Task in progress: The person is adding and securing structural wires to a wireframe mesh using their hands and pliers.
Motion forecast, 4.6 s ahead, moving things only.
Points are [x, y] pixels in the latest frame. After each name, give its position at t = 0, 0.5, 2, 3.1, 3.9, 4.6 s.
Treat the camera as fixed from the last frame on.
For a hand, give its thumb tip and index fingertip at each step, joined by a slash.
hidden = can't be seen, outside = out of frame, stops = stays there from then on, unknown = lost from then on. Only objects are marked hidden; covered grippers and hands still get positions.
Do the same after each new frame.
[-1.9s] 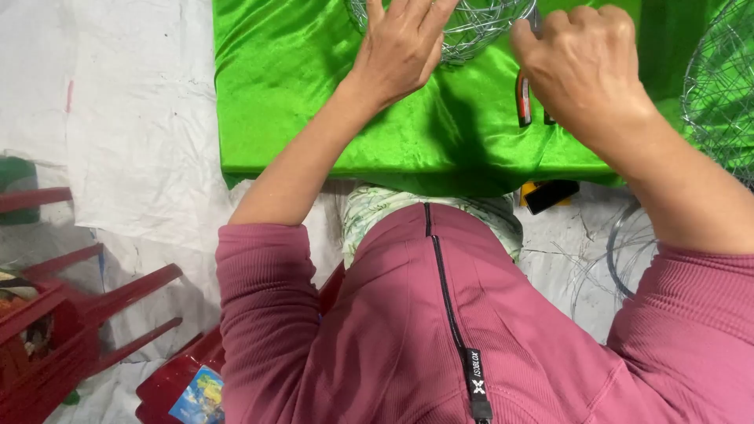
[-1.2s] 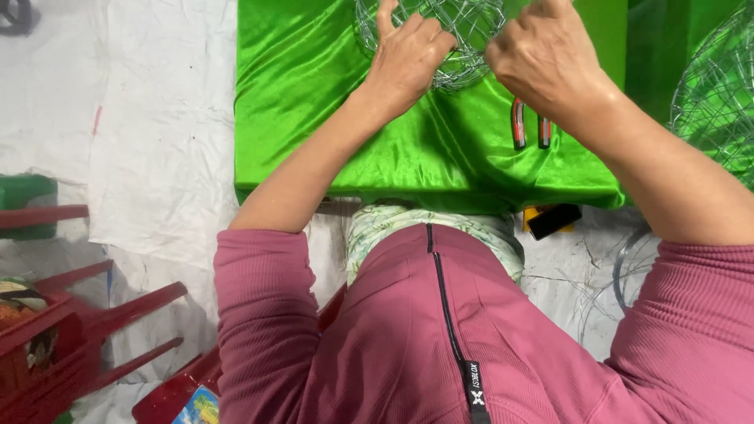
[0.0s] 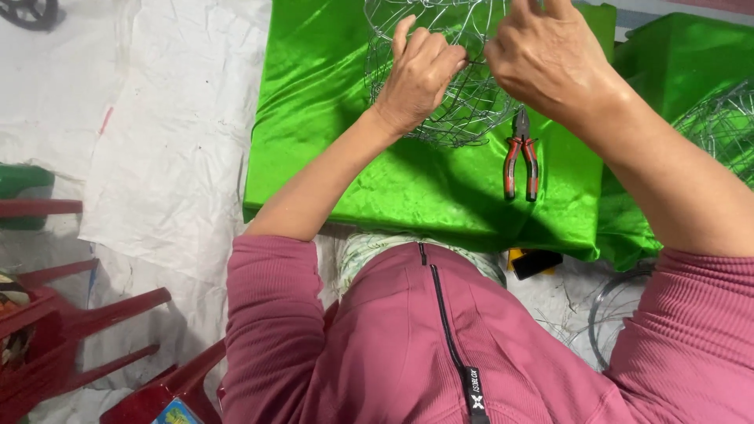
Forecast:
round wire mesh basket: [445, 61] [456, 61] [455, 52] [455, 57] [456, 37] [460, 45]
left hand: [461, 57]/[459, 57] [473, 51]/[467, 48] [472, 42]/[464, 43] [480, 52]/[466, 60] [475, 41]/[466, 42] [482, 49]/[465, 52]
right hand: [511, 36]/[528, 50] [539, 56]/[527, 78] [547, 41]/[511, 56] [519, 64]/[534, 48] [577, 13]/outside [524, 29]/[525, 36]

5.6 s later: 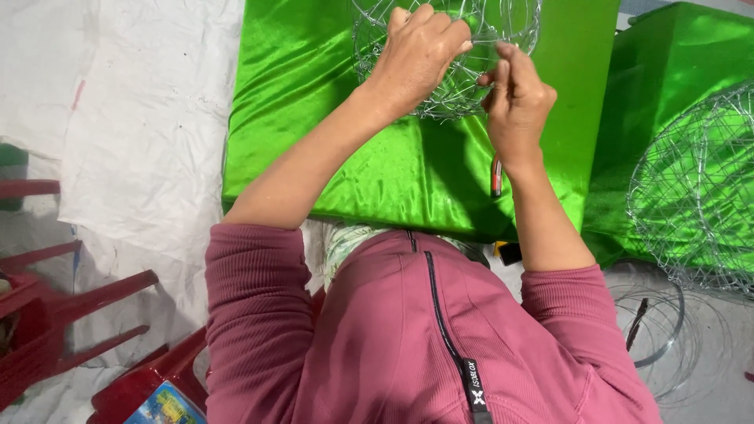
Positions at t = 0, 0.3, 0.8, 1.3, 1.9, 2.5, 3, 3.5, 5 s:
left hand: [468, 43]/[452, 47] [469, 49]/[454, 53] [464, 44]/[450, 50] [465, 53]/[444, 51] [446, 59]/[449, 59] [445, 66]/[451, 57] [444, 59]/[462, 51] [427, 50]/[453, 38] unknown
right hand: [502, 61]/[492, 52] [496, 71]/[488, 76] [503, 85]/[492, 80] [491, 67]/[487, 70] [472, 70]/[471, 64] [477, 75]/[463, 68] [443, 73]/[463, 43] [451, 68]/[461, 41] [559, 76]/[537, 86]

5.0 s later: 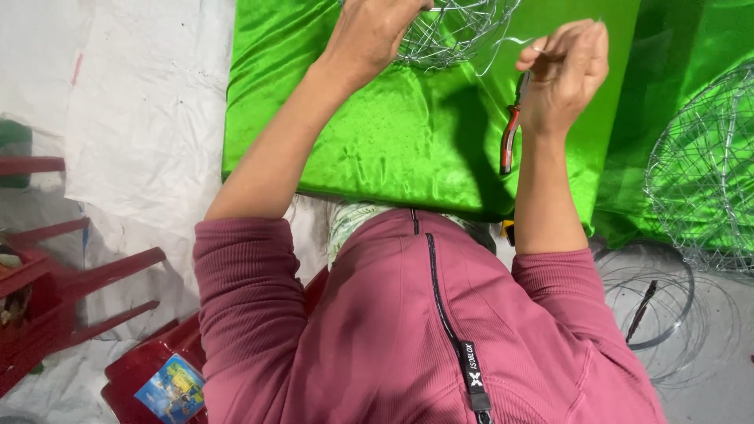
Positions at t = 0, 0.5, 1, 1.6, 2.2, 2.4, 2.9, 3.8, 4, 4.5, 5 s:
round wire mesh basket: hidden [435, 13] [435, 13] [426, 25] [382, 87] stops
right hand: [581, 37]/[556, 50] [497, 72]/[489, 79] [459, 68]/[445, 54] [430, 96]/[457, 84] [403, 121]/[426, 85] [373, 110]/[373, 85] [383, 116]/[368, 105] [377, 136]/[384, 127] [375, 123]/[379, 124] [376, 131]/[379, 129] [372, 125]/[380, 114]

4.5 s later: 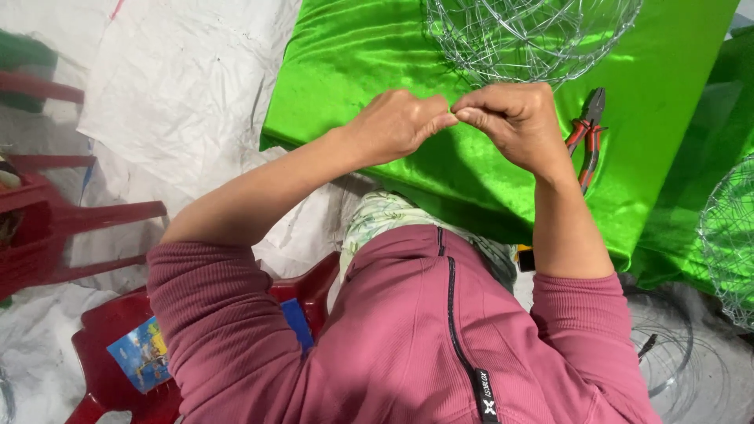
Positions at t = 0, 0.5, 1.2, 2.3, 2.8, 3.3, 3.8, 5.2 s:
round wire mesh basket: [531, 24] [531, 24] [531, 24] [531, 24] [531, 24] [536, 35] [539, 43] [649, 83]
left hand: [451, 117]/[439, 113] [413, 104]/[444, 88] [413, 121]/[412, 123] [386, 38]/[375, 19] [467, 89]/[443, 72] [456, 85]/[424, 77] [478, 47]/[450, 44] [454, 143]/[456, 107]
right hand: [455, 108]/[458, 106] [452, 101]/[461, 91] [448, 135]/[455, 138] [488, 100]/[483, 105] [537, 82]/[560, 46] unknown

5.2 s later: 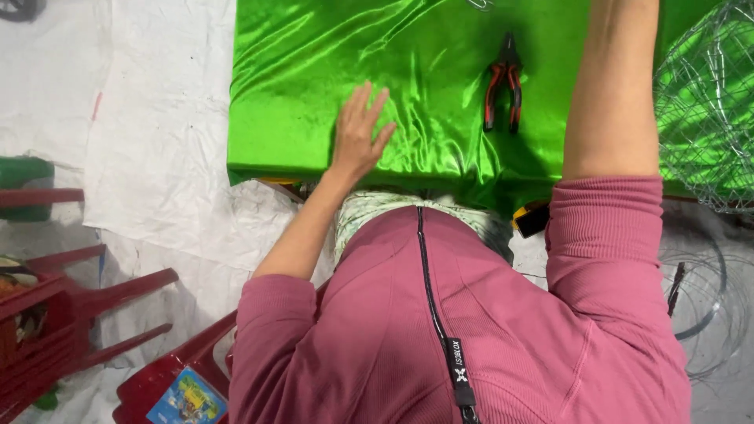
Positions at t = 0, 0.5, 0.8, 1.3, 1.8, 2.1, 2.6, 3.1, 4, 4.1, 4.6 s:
round wire mesh basket: [479, 4] [440, 16] [414, 13] outside outside outside [387, 10] [392, 32] outside outside outside
left hand: [395, 126]/[385, 94] [351, 117]/[337, 98] [343, 120]/[336, 105] [349, 123]/[344, 113] [349, 126]/[338, 110] [344, 124]/[337, 110] [338, 117]/[335, 101] [395, 123]/[368, 88] [292, 43]/[271, 26] [277, 50]/[237, 49] [353, 54]/[351, 39]
right hand: [537, 13]/[545, 23] outside [467, 1]/[479, 8] [461, 14]/[468, 14] [456, 1]/outside [454, 9]/[459, 2] [487, 8]/[486, 0] outside outside outside outside

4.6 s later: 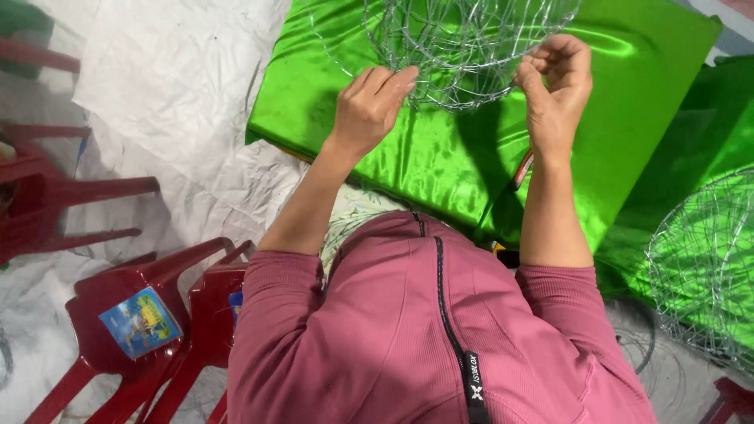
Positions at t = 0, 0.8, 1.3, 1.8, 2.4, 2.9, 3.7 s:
round wire mesh basket: [469, 35] [452, 44] [457, 51] [456, 63] stops
red and black pliers: [524, 167] [524, 167] [524, 167] [524, 167] [524, 167] [558, 140] [506, 177]
left hand: [408, 82]/[412, 68] [422, 100]/[408, 68] [428, 113]/[417, 78] [413, 119]/[407, 93] [427, 150]/[423, 143] [462, 149]/[473, 141] [514, 185]/[504, 175]
right hand: [526, 59]/[545, 44] [514, 78]/[516, 63] [560, 143]/[568, 133] [516, 131]/[517, 125] [556, 144]/[558, 141] [548, 162]/[570, 151] [494, 199]/[513, 171]

